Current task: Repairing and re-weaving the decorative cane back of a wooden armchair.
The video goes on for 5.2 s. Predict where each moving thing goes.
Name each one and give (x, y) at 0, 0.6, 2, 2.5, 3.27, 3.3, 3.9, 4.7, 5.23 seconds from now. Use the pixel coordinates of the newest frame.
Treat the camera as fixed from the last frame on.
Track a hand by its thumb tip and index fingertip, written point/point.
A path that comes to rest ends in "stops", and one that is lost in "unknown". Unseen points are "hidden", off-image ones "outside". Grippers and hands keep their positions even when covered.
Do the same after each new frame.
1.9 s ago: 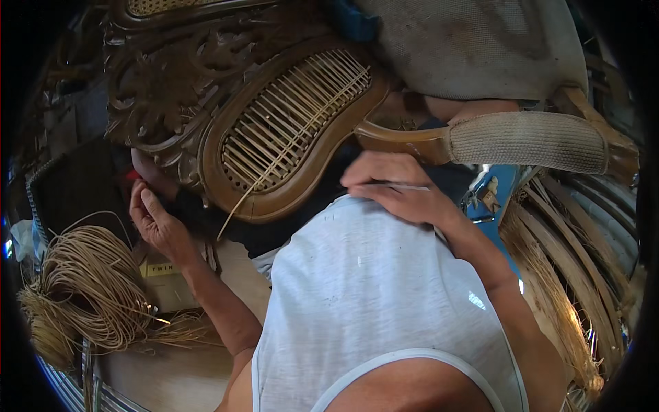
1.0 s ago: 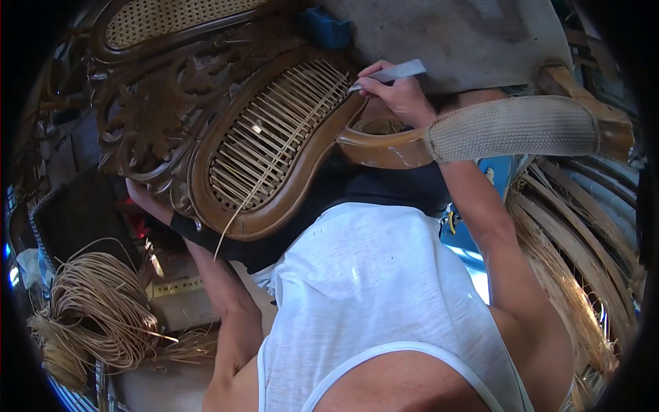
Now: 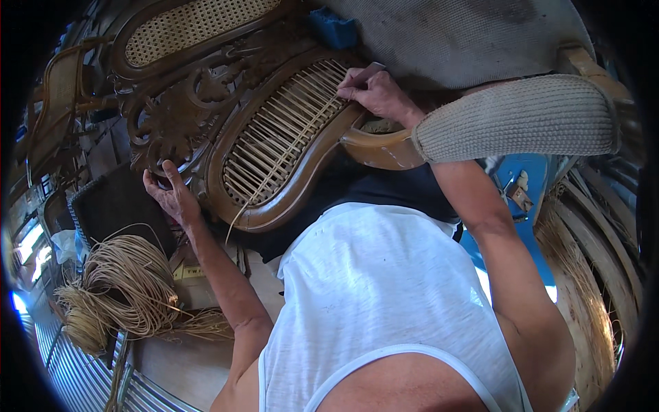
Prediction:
flat metal blade tool: (361, 77) (371, 56) (361, 56) (347, 67) (361, 63) (362, 63) (355, 68) (338, 73) (329, 86)
left hand: (166, 161)/(147, 169) (292, 162)/(253, 128) (327, 182)/(309, 157) (328, 184)/(310, 157) (249, 234)/(223, 224) (250, 233)/(224, 223) (250, 231)/(244, 239) (231, 222)/(236, 238) (230, 223)/(233, 239)
right hand: (340, 93)/(341, 91) (348, 68)/(344, 71) (339, 70)/(335, 75) (331, 86)/(326, 89) (345, 70)/(337, 70) (346, 70)/(338, 71) (338, 77)/(336, 78) (323, 93)/(325, 95) (313, 104)/(310, 106)

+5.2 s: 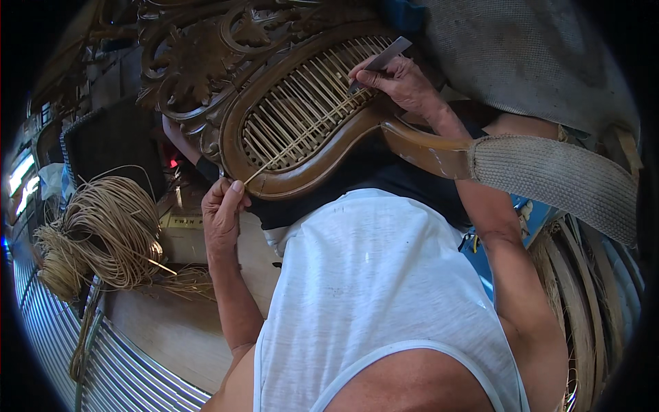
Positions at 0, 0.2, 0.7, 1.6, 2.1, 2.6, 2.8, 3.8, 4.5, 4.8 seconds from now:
flat metal blade tool: (380, 63) (377, 64) (475, 100) hidden hidden hidden hidden hidden hidden hidden
long cane strand: (302, 138) (301, 137) (293, 142) (310, 116) stops
left hand: (237, 182)/(237, 201) (237, 181)/(237, 200) (189, 236)/(179, 234) (397, 50)/(398, 39) (404, 50)/(397, 59) (399, 50)/(408, 40) (401, 54)/(415, 46) (406, 57)/(404, 60) (403, 53)/(409, 52) (373, 78)/(381, 68)
right hand: (359, 77)/(353, 77) (355, 79)/(351, 80) (458, 95)/(447, 94) (516, 167)/(506, 173) (508, 168)/(505, 171) (508, 173)/(505, 171) (508, 175)/(506, 174) (504, 168)/(503, 179) (509, 165)/(505, 174) (511, 166)/(507, 170)

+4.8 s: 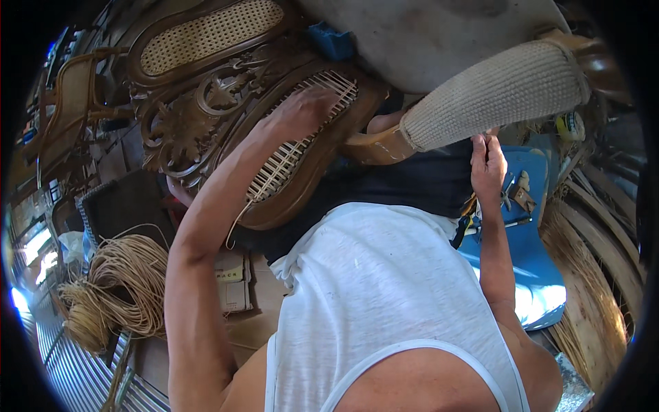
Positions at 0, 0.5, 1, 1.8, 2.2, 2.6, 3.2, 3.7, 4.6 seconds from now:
flat metal blade tool: hidden hidden (487, 181) (263, 127) (291, 142) (300, 134) (284, 78) (334, 135) (329, 145)
long cane strand: (285, 160) (285, 160) (285, 160) (301, 162) (301, 164) (293, 165) (266, 186) (281, 156) (281, 156)
left hand: (328, 109)/(334, 98) (256, 232)/(259, 210) (246, 235)/(228, 220) (247, 215)/(253, 228) (251, 214)/(253, 225) (251, 215)/(254, 224) (224, 221)/(216, 221) (297, 203)/(271, 160) (271, 174)/(281, 155)
right hand: (476, 137)/(477, 144) (482, 136)/(481, 146) (476, 201)/(469, 195) (268, 126)/(271, 122) (278, 122)/(282, 116) (288, 107)/(289, 104) (302, 90)/(294, 87) (309, 144)/(309, 143) (308, 154)/(305, 152)

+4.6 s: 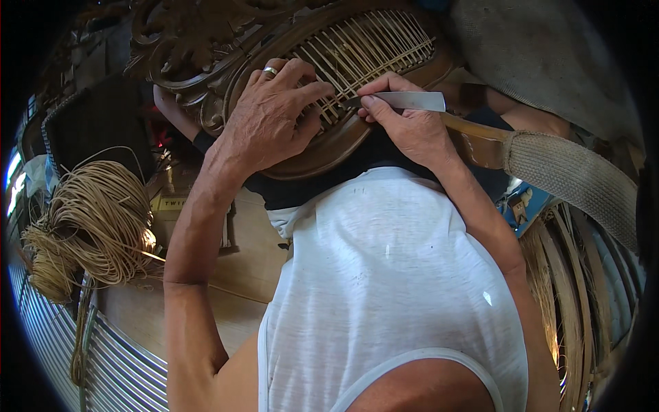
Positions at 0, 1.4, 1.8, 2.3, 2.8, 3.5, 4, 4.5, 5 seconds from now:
flat metal blade tool: (396, 101) (403, 111) (397, 95) (361, 144) (402, 114) (402, 117) (403, 117) (390, 136) (417, 149)
left hand: (309, 109)/(329, 90) (313, 120)/(334, 106) (313, 118)/(333, 103) (316, 122)/(333, 104) (324, 122)/(334, 109) (319, 119)/(333, 108) (318, 119)/(332, 108) (319, 123)/(335, 107) (260, 91)/(256, 60)
right hand: (367, 102)/(362, 97) (374, 106)/(371, 103) (368, 98)/(366, 95) (354, 127)/(351, 111) (373, 105)/(372, 102) (373, 111)/(363, 101) (373, 110)/(362, 100) (367, 118)/(358, 107) (389, 144)/(380, 131)

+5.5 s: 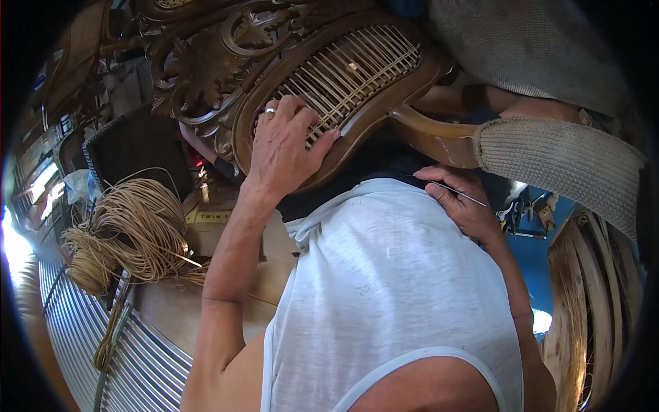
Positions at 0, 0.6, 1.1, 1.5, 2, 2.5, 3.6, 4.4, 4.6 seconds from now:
flat metal blade tool: (451, 190) (449, 184) (449, 178) (418, 179) (395, 106) (391, 84) (394, 83) (367, 132) (368, 146)
left hand: (332, 135)/(315, 120) (318, 107)/(311, 98) (338, 85)/(339, 77) (336, 94)/(341, 87) (330, 102)/(343, 92) stops
right hand: (423, 189)/(418, 176) (422, 182)/(417, 171) (423, 176)/(418, 166) (396, 180)/(386, 170) (368, 102)/(366, 95) (372, 91)/(365, 84) (370, 88)/(365, 84) (366, 114)/(357, 106) (370, 124)/(357, 111)

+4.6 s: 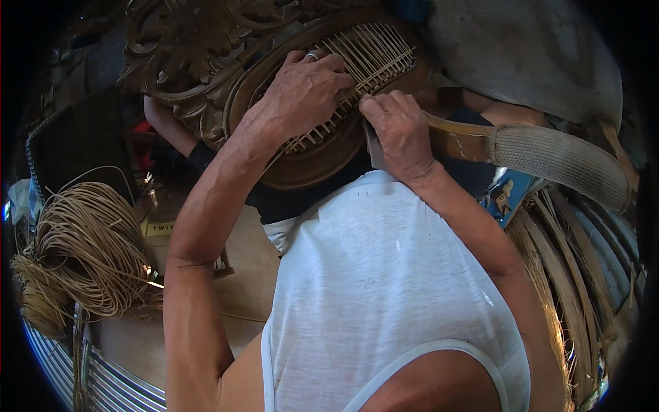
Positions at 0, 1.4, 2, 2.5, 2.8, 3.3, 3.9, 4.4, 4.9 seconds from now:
flat metal blade tool: (372, 139) (425, 153) (423, 159) (459, 192) (493, 179) (491, 168) (510, 184) (486, 218) hidden
left hand: (335, 93)/(347, 81) (343, 72)/(354, 69) (344, 75)/(355, 74) (354, 56)/(357, 48) (355, 69)/(361, 63) (355, 72)/(362, 68) (380, 49)/(388, 40) (312, 72)/(315, 45) (221, 179)/(188, 164)
right hand: (373, 116)/(365, 103) (401, 143)/(395, 137) (398, 149)/(394, 143) (436, 185)/(433, 176) (473, 172)/(467, 165) (477, 160)/(468, 156) (503, 188)/(498, 187) (471, 214)/(472, 217) (470, 203)/(466, 203)

